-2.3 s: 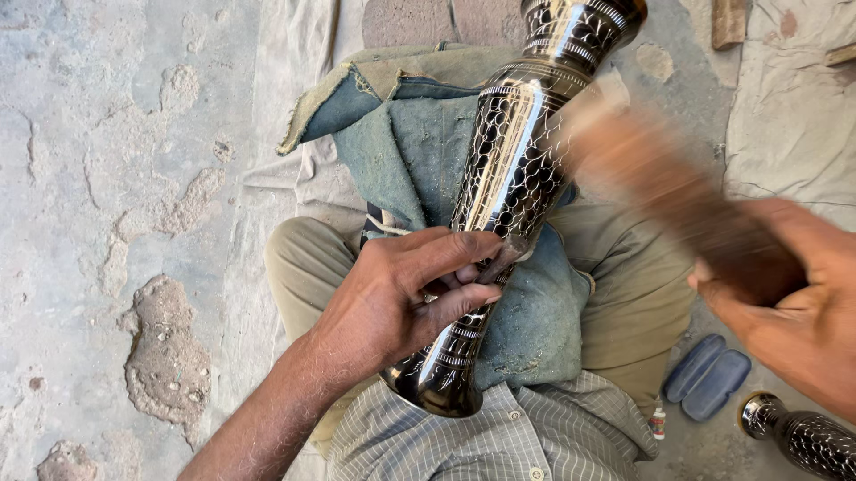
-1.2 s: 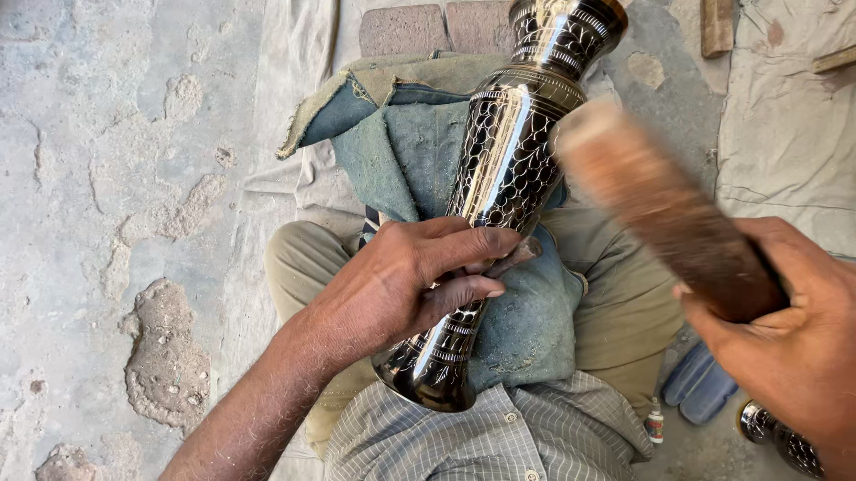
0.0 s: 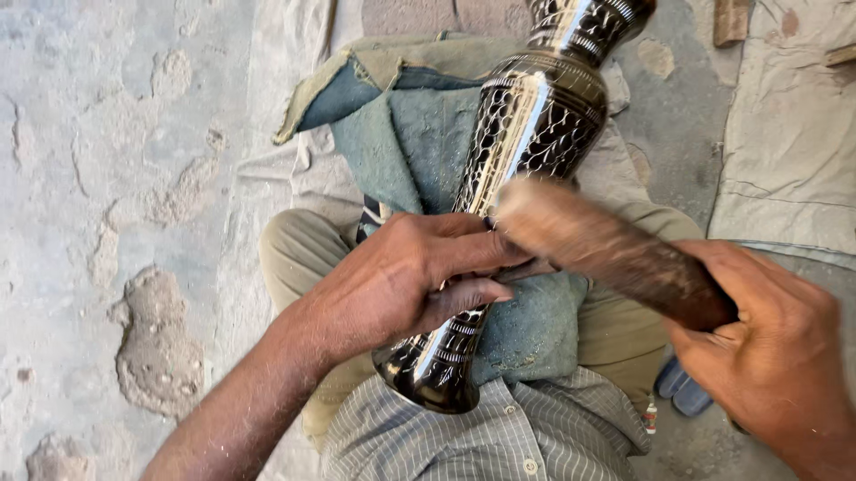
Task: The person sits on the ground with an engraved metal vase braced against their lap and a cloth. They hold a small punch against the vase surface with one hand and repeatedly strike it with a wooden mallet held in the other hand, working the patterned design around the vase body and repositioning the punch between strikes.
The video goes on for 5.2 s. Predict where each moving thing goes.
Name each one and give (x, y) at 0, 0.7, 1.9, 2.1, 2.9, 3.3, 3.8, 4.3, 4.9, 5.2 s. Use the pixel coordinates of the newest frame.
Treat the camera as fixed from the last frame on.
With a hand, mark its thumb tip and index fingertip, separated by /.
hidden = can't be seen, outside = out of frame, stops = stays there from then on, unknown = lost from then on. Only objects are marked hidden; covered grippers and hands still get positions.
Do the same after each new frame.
wooden mallet stick: (615, 254) (798, 245) (817, 270) (822, 227) (680, 251) (744, 291) (743, 301) (782, 225) (712, 230) (778, 283)
small metal punch: (524, 270) (530, 266) (525, 261) (520, 258) (516, 262) (506, 257) (525, 235) (533, 251) stops
left hand: (510, 303)/(539, 254) (508, 301)/(534, 247) (505, 298)/(529, 243) (502, 292)/(524, 244) (499, 296)/(524, 247) (499, 301)/(512, 245) (514, 275)/(524, 225) (523, 281)/(537, 233) (524, 275)/(547, 230) (518, 280)/(534, 236)
right hand: (661, 306)/(669, 256) (698, 318)/(710, 289) (713, 292)/(727, 280) (712, 274)/(732, 263) (716, 310)/(726, 279) (615, 287)/(638, 275) (566, 302)/(590, 287) (668, 327)/(700, 286) (647, 325)/(671, 299) (665, 305)/(691, 289)

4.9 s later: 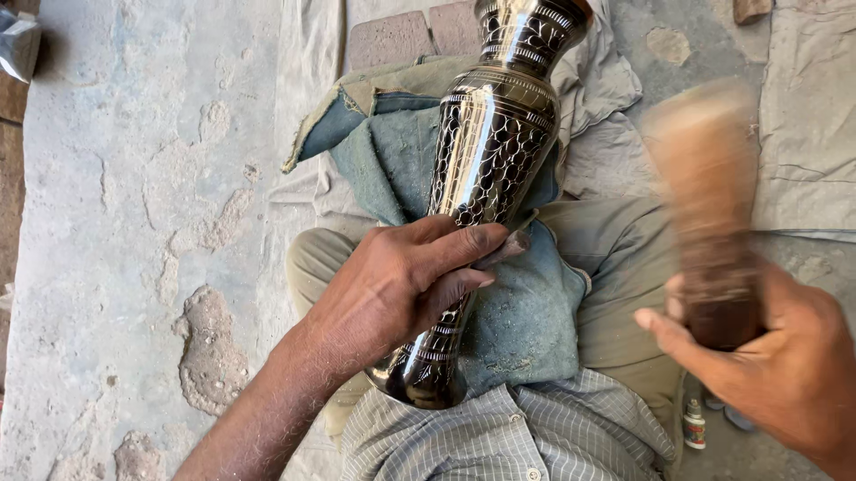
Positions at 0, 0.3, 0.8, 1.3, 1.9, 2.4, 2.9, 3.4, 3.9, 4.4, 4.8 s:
wooden mallet stick: (713, 220) (793, 274) (659, 221) (750, 195) (632, 257) (644, 272) (681, 268) (817, 251) (825, 243) (644, 278) (619, 274)
small metal punch: (503, 251) (500, 249) (500, 251) (496, 250) (491, 255) (489, 263) (501, 264) (501, 268) (501, 270) (487, 265) (484, 265)
left hand: (489, 275)/(512, 231) (486, 281)/(502, 237) (486, 279)/(499, 239) (487, 281)/(500, 233) (486, 282)/(496, 232) (482, 287)/(497, 243) (481, 293)/(510, 245) (485, 295)/(517, 246) (479, 297)/(512, 255) (472, 296)/(499, 248) (480, 292)/(500, 251)
right hand: (650, 324)/(675, 296) (670, 303)/(699, 285) (673, 305)/(691, 273) (687, 306)/(711, 290) (678, 322)/(698, 292) (684, 330)/(706, 292) (693, 338)/(727, 305) (709, 351)/(739, 317) (681, 345)/(704, 308) (664, 339)/(695, 294) (641, 337)/(677, 300)

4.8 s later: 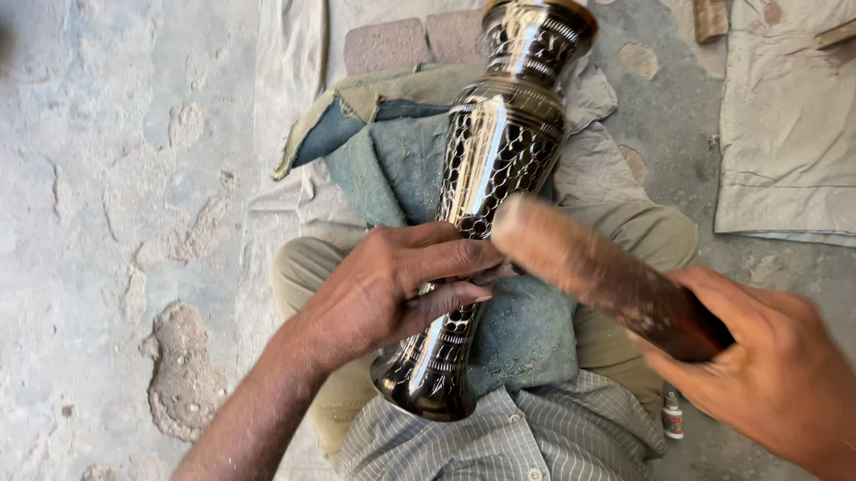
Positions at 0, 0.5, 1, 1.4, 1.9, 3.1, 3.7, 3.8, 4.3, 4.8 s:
wooden mallet stick: (613, 277) (780, 198) (794, 258) (634, 342) hidden (713, 181) (619, 197) (826, 192) (637, 246) (818, 248)
small metal punch: (498, 273) (512, 256) (509, 247) (358, 295) (377, 295) (521, 260) (502, 259) (503, 248) (495, 258) (520, 256)
left hand: (495, 300)/(513, 258) (497, 291)/(506, 243) (494, 284)/(499, 236) (400, 315)/(356, 260) (411, 311)/(387, 287) (505, 294)/(525, 237) (498, 290)/(512, 240) (493, 290)/(507, 239) (494, 290)/(499, 248) (506, 288)/(520, 241)
right hand: (636, 337)/(669, 300) (670, 318)/(692, 288) (685, 256)/(704, 250) (606, 377)/(630, 330) (456, 354)/(443, 281) (655, 335)/(677, 279) (664, 343)/(689, 301) (699, 316)/(729, 270) (729, 300)/(724, 257) (701, 306)/(743, 259)

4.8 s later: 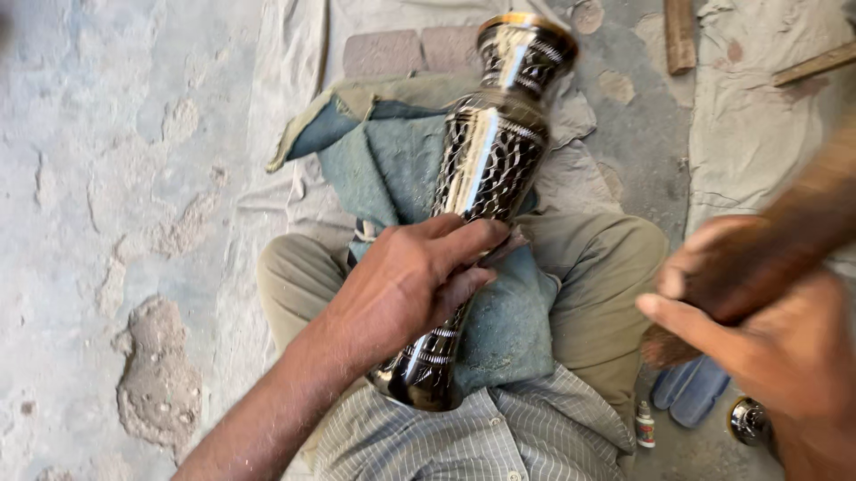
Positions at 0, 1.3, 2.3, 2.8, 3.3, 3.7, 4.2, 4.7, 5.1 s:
wooden mallet stick: (769, 251) (671, 275) (712, 317) (708, 328) (619, 350) (616, 347) (686, 314) (725, 342) (718, 348)
small metal punch: (503, 249) (525, 262) (514, 296) (524, 314) (523, 315) (522, 317) (518, 313) (511, 311) (513, 322)
left hand: (489, 279)/(502, 234) (498, 288)/(522, 246) (486, 322)/(514, 282) (486, 340)/(517, 308) (486, 338)/(524, 306) (488, 334)/(528, 305) (487, 337)/(521, 304) (497, 335)/(528, 296) (486, 347)/(536, 315)
right hand: (668, 305)/(704, 261) (674, 344)/(694, 316) (640, 353)/(653, 326) (633, 375)/(649, 345) (621, 381)/(640, 346) (621, 381)/(634, 346) (632, 369)/(646, 340) (632, 356)/(647, 341) (635, 372)/(656, 357)

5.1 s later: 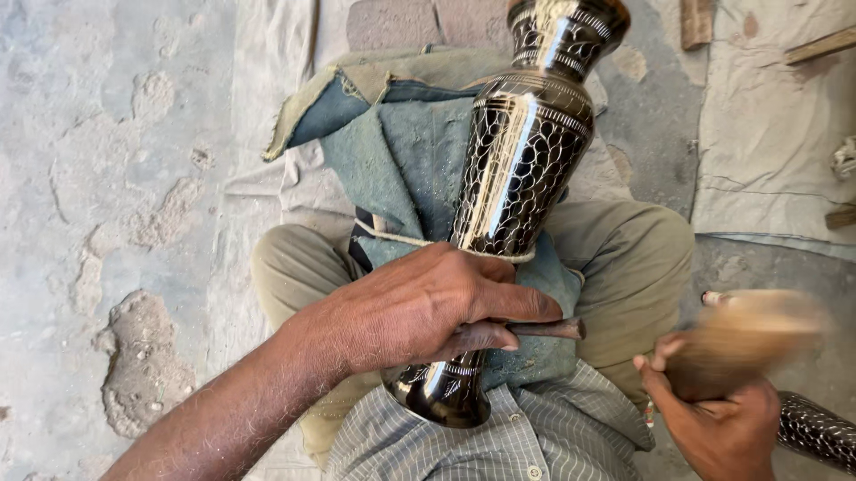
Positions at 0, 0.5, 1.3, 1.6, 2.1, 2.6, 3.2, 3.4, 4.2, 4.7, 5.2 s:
wooden mallet stick: (738, 342) (676, 357) (777, 401) (715, 356) (726, 121) (600, 140) (725, 99) (614, 199) (636, 156) (794, 230) (652, 221)
small metal punch: (548, 329) (555, 338) (533, 300) (502, 268) (467, 251) (467, 253) (472, 258) (472, 258) (477, 259) (487, 257) (501, 260)
left hand: (520, 355)/(573, 322) (517, 362)/(573, 327) (516, 319)/(554, 284) (493, 317)/(502, 259) (479, 296)/(462, 240) (479, 298)/(459, 241) (483, 301)/(466, 244) (482, 301)/(467, 245) (481, 303)/(472, 243) (493, 299)/(495, 242) (497, 302)/(500, 248)
right hand: (651, 364)/(673, 350) (661, 371)/(687, 352) (663, 387)/(693, 364) (596, 341)/(619, 310) (704, 235)/(693, 214) (664, 206)/(643, 156) (700, 215)/(695, 163) (703, 229)/(694, 196) (698, 231)/(678, 190) (728, 221)/(748, 201) (708, 245)/(702, 204)

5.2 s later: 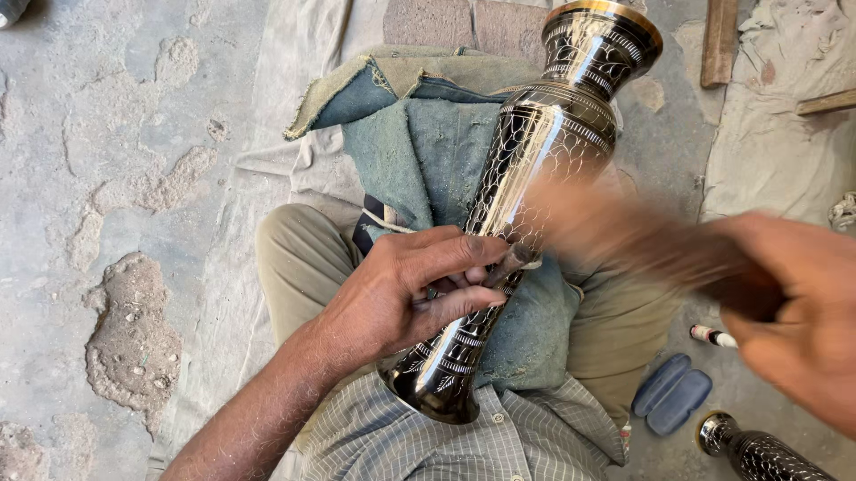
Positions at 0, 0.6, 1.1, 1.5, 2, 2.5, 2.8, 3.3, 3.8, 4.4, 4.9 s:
wooden mallet stick: (655, 247) (618, 242) (616, 234) (654, 252) (658, 249) (698, 215) (821, 184) (826, 195) (634, 259) (811, 163) (806, 262)
left hand: (499, 306)/(509, 253) (503, 306)/(525, 253) (502, 306)/(519, 251) (505, 308)/(530, 251) (501, 305)/(524, 256) (502, 307)/(526, 258) (502, 306)/(528, 248) (501, 306)/(529, 251) (503, 307)/(524, 262) (498, 298)/(518, 241) (499, 298)/(522, 237)
right hand: (707, 277)/(706, 236) (674, 286)/(683, 250) (666, 285)/(665, 233) (698, 311)/(697, 268) (713, 315)/(712, 260) (700, 284)/(705, 245) (717, 287)/(730, 265) (710, 270)/(725, 228) (713, 307)/(710, 267) (713, 279)/(728, 240) (708, 267)/(732, 256)

